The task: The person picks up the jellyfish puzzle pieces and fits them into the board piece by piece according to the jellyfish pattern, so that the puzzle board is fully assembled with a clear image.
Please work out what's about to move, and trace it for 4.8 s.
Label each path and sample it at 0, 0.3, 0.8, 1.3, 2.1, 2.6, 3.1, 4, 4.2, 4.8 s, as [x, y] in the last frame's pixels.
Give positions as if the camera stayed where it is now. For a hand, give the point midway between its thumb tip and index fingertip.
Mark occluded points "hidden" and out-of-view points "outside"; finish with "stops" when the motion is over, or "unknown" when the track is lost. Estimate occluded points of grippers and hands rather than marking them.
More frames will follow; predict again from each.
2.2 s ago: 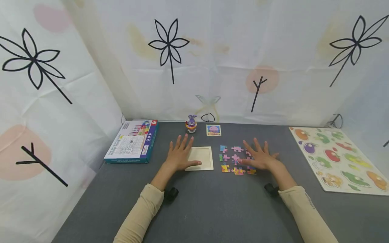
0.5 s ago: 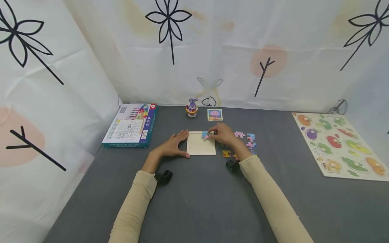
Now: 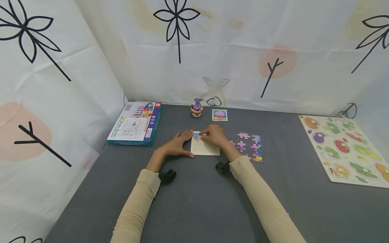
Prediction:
pink and blue edge puzzle piece: [244, 136] [244, 136] [243, 135] [225, 134] [203, 137] stops
light blue corner puzzle piece: [256, 138] [256, 138] [256, 138] [256, 138] [256, 138] [256, 138] [252, 137] [245, 133] [226, 134] [214, 136]
right hand: [199, 135] [213, 131] [245, 135] [227, 135] [204, 136] [204, 136] [244, 132] [247, 134] [229, 133] [211, 136]

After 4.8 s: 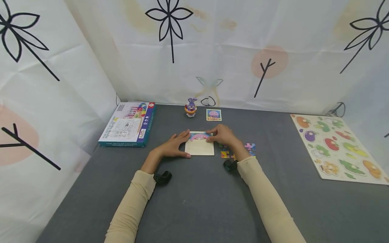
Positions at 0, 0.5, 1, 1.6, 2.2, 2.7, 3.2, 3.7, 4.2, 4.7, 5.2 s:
green and pink edge puzzle piece: hidden hidden hidden [223, 143] [219, 145] [218, 143] [207, 139] [193, 142] stops
right hand: [206, 136] [204, 138] [210, 137] [224, 142] [221, 139] [219, 144] [208, 140] [191, 140] [190, 139] [230, 138] [237, 145]

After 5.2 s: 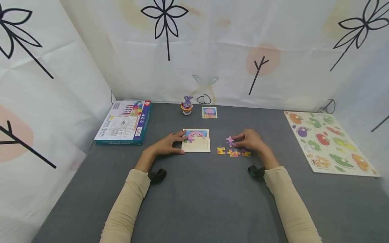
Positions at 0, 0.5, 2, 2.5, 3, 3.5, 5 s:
pink cross-shaped puzzle piece: [230, 141] [220, 138] [196, 140] stops
pink and dark blue edge puzzle piece: hidden hidden hidden [246, 142] [240, 139] [204, 138] [203, 140]
right hand: [233, 142] [222, 139] [223, 135] [250, 143] [243, 140] [207, 138] [221, 150]

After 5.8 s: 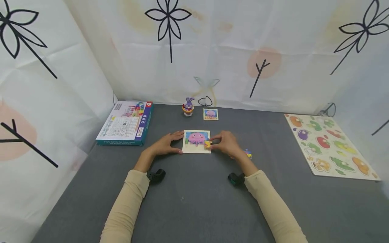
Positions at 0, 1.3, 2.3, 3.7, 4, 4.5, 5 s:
yellow-orange corner puzzle piece: [208, 144] [189, 147] stops
orange and pink edge puzzle piece: hidden hidden [233, 152] [197, 148] stops
right hand: [209, 146] [203, 143] [234, 152] [195, 146] [194, 147] [227, 146] [251, 155]

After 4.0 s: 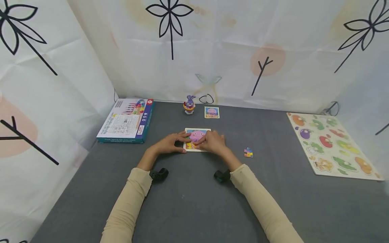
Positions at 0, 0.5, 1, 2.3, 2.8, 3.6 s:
yellow and blue corner puzzle piece: [248, 153] [248, 153] [249, 153] [239, 151] [209, 144] [205, 145]
right hand: [194, 146] [227, 145] [251, 154] [241, 153] [212, 145] [206, 145]

